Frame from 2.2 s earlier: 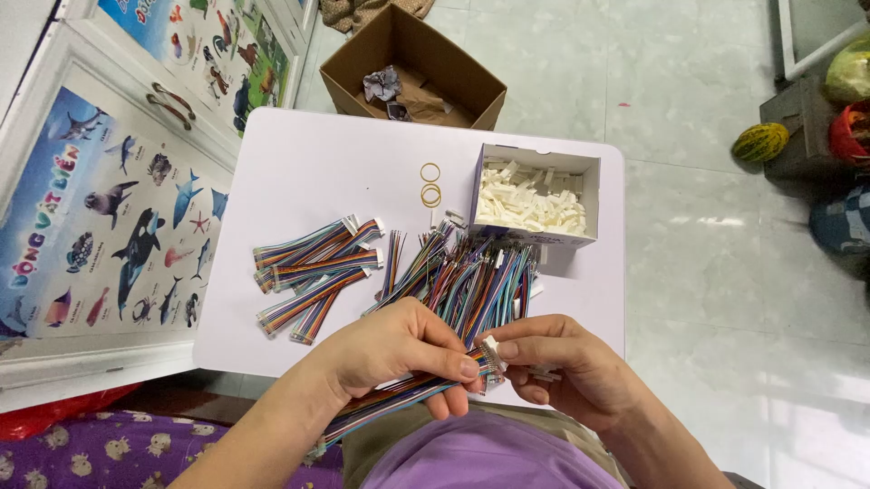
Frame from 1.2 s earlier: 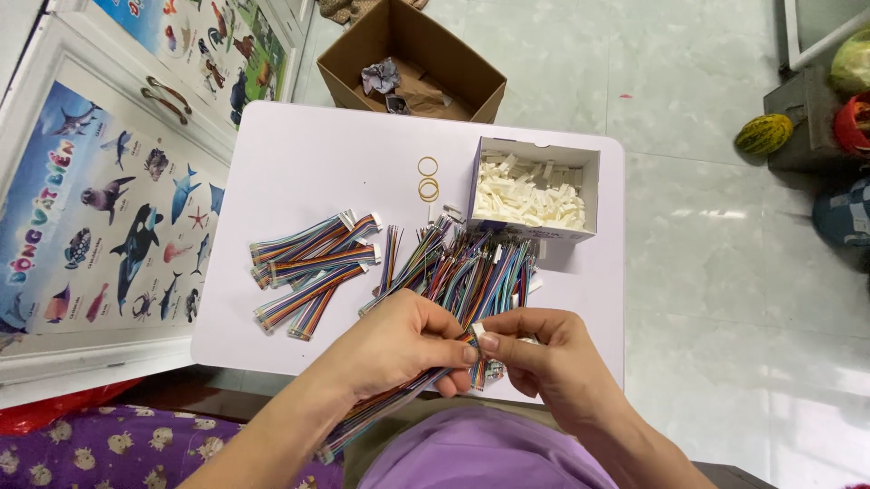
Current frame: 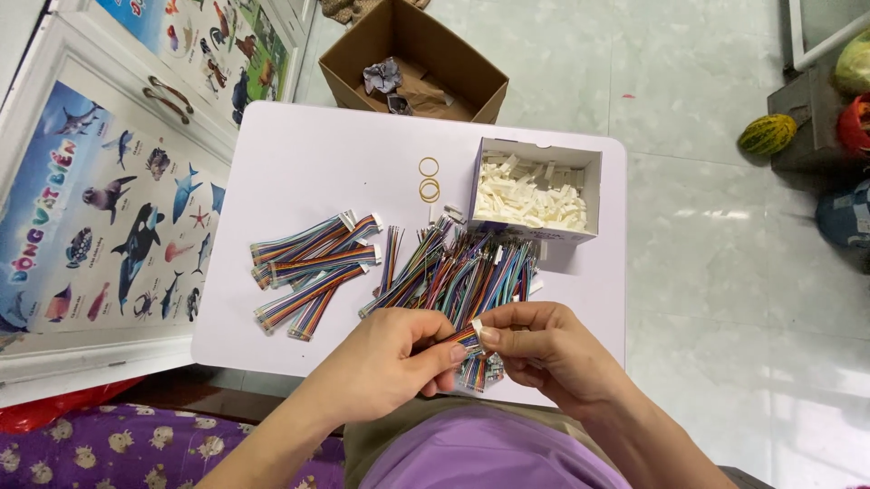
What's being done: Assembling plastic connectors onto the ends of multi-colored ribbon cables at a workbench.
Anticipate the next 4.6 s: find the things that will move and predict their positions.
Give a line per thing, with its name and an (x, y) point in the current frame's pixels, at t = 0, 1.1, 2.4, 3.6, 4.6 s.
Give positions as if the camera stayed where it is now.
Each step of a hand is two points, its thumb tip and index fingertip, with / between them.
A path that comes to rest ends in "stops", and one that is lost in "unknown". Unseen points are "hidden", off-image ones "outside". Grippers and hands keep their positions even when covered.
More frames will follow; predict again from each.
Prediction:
rainbow ribbon cable: (421, 353) (423, 345) (238, 231) stops
rainbow ribbon cable: hidden hidden hidden (431, 285) (397, 372)
white plastic connector: (477, 329) (471, 326) (265, 184) stops
left hand: (463, 351)/(446, 375) (456, 339)/(450, 366) (440, 353)/(428, 307) (430, 335)/(436, 326) (431, 307)/(449, 315)
right hand: (488, 333)/(481, 334) (484, 331)/(473, 331) (482, 275)/(497, 253) (439, 351)/(445, 380) (481, 305)/(452, 327)

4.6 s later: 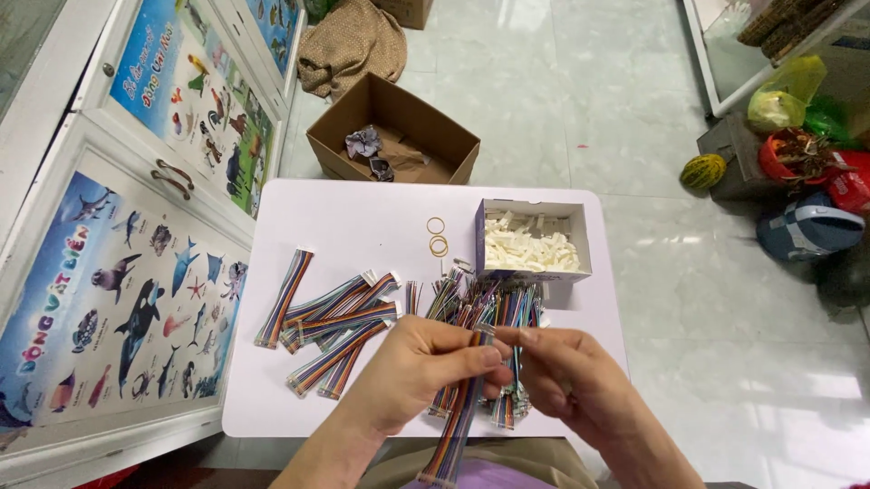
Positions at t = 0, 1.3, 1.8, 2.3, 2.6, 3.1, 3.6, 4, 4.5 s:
rainbow ribbon cable: (459, 407) (472, 401) (473, 412) (479, 424) (477, 417) (431, 387) (443, 422) (421, 431) (417, 429)
white plastic connector: hidden hidden hidden hidden hidden (524, 343) (514, 363) (507, 380) (501, 374)
handful of white plastic connectors: hidden hidden hidden hidden hidden (551, 383) (545, 410) (560, 406) (560, 406)
left hand: (487, 344)/(500, 350) (507, 361)/(519, 366) (506, 368)/(515, 377) (512, 375)/(523, 384) (520, 360)/(531, 372) (469, 331)/(480, 341) (493, 388)/(500, 400) (489, 402)/(490, 418) (491, 398)/(492, 413)
right hand: (525, 339)/(498, 361) (527, 334)/(514, 342) (516, 338)/(507, 360) (520, 338)/(502, 353) (516, 334)/(502, 344) (538, 347)/(516, 333) (513, 372)/(501, 366) (526, 383)/(503, 373) (520, 382)/(500, 373)

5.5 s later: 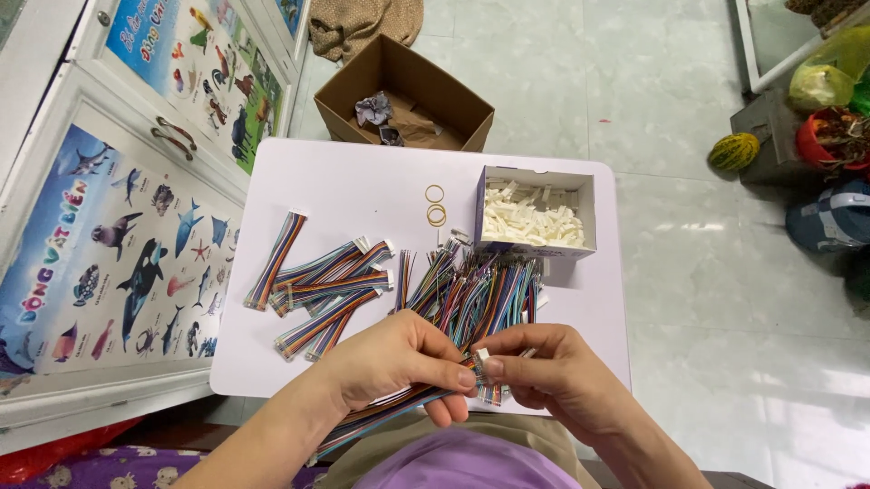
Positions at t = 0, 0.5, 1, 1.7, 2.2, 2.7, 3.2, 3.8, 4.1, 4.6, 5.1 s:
rainbow ribbon cable: (391, 407) (399, 403) (421, 372) (427, 361) (421, 360) (342, 272) stops
rainbow ribbon cable: hidden hidden hidden hidden hidden (424, 309) (458, 307) (464, 301) (447, 340) (454, 402) (449, 408)
white plastic connector: (483, 356) (476, 354) (469, 362) (474, 346) (469, 342) (387, 245) stops
handful of white plastic connectors: (527, 355) (522, 357) (516, 361) (517, 348) (511, 349) (541, 364) (534, 366) (525, 368) (517, 403) hidden hidden
left hand: (468, 377)/(466, 390) (469, 375)/(466, 386) (457, 375)/(452, 398) (461, 371)/(445, 388) (446, 364)/(431, 379) (400, 348)/(379, 323) (445, 355)/(447, 345) (484, 344)/(495, 353) (429, 277)/(449, 282) (489, 350)/(500, 359) (481, 347)/(495, 358)
right hand: (493, 363)/(479, 358) (479, 362)/(478, 361) (474, 367)/(470, 365) (479, 355)/(475, 349) (475, 347)/(472, 342) (522, 312)/(506, 324) (477, 347)/(475, 365) (485, 368)/(482, 382) (475, 401)/(476, 418) (498, 304)/(478, 326) (491, 297)/(468, 326)

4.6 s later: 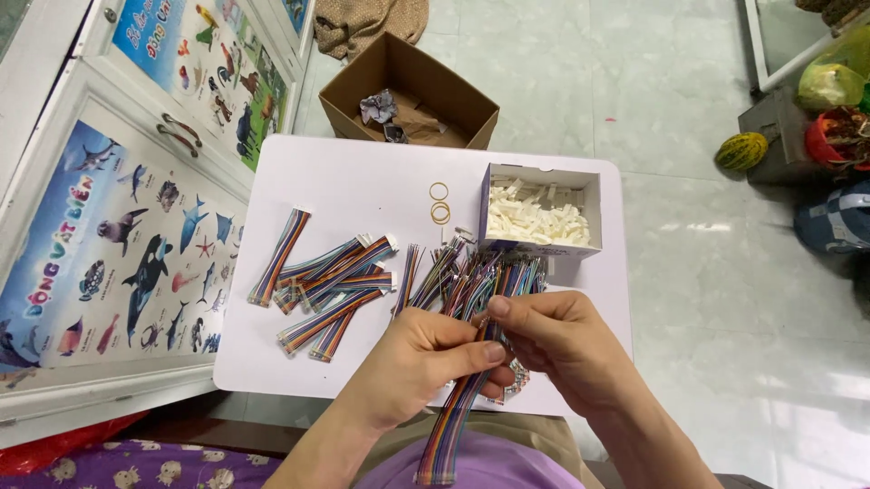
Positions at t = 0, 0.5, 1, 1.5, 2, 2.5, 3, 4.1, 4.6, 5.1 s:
rainbow ribbon cable: (458, 401) (453, 407) (445, 414) (446, 398) (433, 416) (432, 381) (427, 397) (428, 408) (407, 402) (404, 401)
white plastic connector: hidden hidden hidden hidden hidden hidden hidden (466, 357) (488, 365) (484, 358)
handful of white plastic connectors: hidden hidden hidden hidden hidden (517, 347) hidden (500, 354) (529, 390) (530, 374)
left hand: (494, 348)/(505, 358) (487, 345)/(501, 356) (486, 347)/(497, 360) (486, 341)/(499, 349) (487, 353)/(495, 364) (472, 321)/(488, 328) (471, 365)/(481, 378) (477, 384)/(486, 391) (468, 389)/(468, 404) (468, 385)/(463, 399)
right hand: (503, 302)/(483, 325) (496, 295)/(473, 324) (481, 311)/(459, 319) (509, 292)/(537, 338) (486, 317)/(464, 328) (516, 281)/(477, 287) (499, 341)/(491, 330) (492, 362)/(466, 342) (504, 370)/(492, 365) (499, 364)/(490, 360)

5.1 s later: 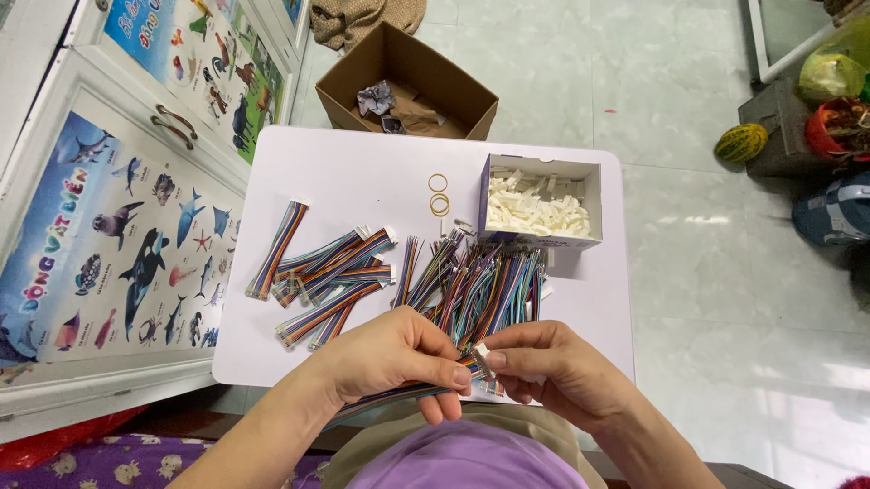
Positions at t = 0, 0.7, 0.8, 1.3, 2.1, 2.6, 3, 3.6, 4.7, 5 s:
rainbow ribbon cable: (401, 394) (398, 386) (397, 389) (403, 391) (414, 398) (398, 402) (432, 358) (431, 352) (431, 351) (424, 362)
white plastic connector: (481, 350) (481, 353) (478, 351) (479, 350) (476, 362) (470, 365) (470, 346) (474, 344) (472, 335) (478, 339)
handful of white plastic connectors: (527, 366) (528, 344) (521, 344) (526, 350) (516, 354) (520, 358) (517, 343) (517, 341) (508, 338) (519, 356)
left hand: (465, 377)/(461, 392) (464, 377)/(460, 388) (464, 376)/(457, 388) (464, 370)/(461, 380) (465, 376)/(465, 390) (459, 384)/(461, 394) (471, 364)/(470, 378) (470, 354)/(459, 377) (463, 350)/(452, 354) (447, 329)/(452, 323)
right hand: (497, 357)/(487, 353) (487, 360)/(481, 354) (487, 358)/(481, 353) (488, 354)/(485, 350) (487, 369)/(478, 364) (482, 370)/(477, 366) (480, 359)/(478, 354) (478, 353)/(471, 350) (477, 339)/(471, 333) (484, 343)/(476, 338)

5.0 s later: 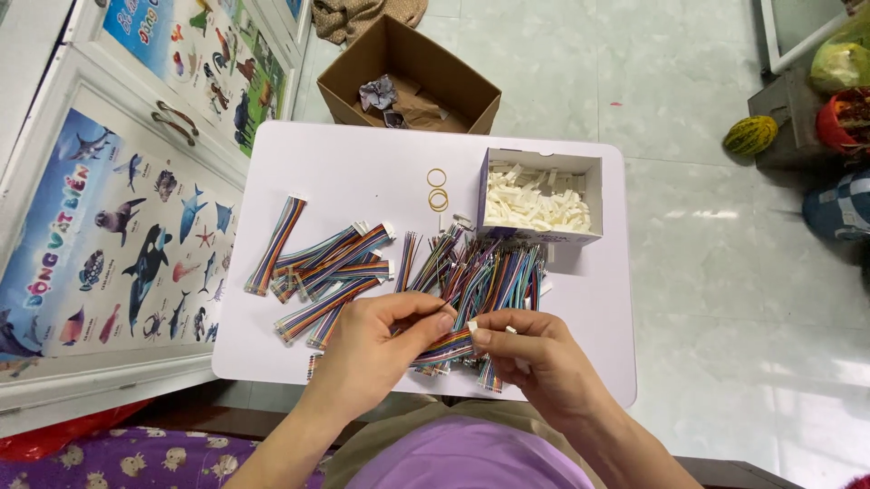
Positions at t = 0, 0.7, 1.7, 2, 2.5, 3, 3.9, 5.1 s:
rainbow ribbon cable: (421, 353) (433, 352) (330, 268) stops
rainbow ribbon cable: hidden (416, 279) (416, 279) (421, 279) (455, 273) (442, 257) (447, 348) (435, 354)
white plastic connector: (473, 327) (478, 323) (374, 241) stops
handful of white plastic connectors: (517, 348) (526, 356) (527, 326) (498, 348) (510, 358) hidden hidden (500, 313)
left hand: (445, 320)/(450, 315) (452, 320)/(449, 319) (383, 322)/(364, 311) (407, 314)/(393, 312) (449, 296)/(463, 299) (471, 303)/(484, 304) (490, 304)/(498, 314) (478, 324)/(488, 331)
right hand: (482, 334)/(475, 330) (492, 330)/(479, 326) (512, 282)/(491, 293) (469, 303)/(453, 320) (486, 321)/(460, 331) (474, 329)/(473, 352) (512, 271)/(481, 278) (495, 295)/(482, 285)

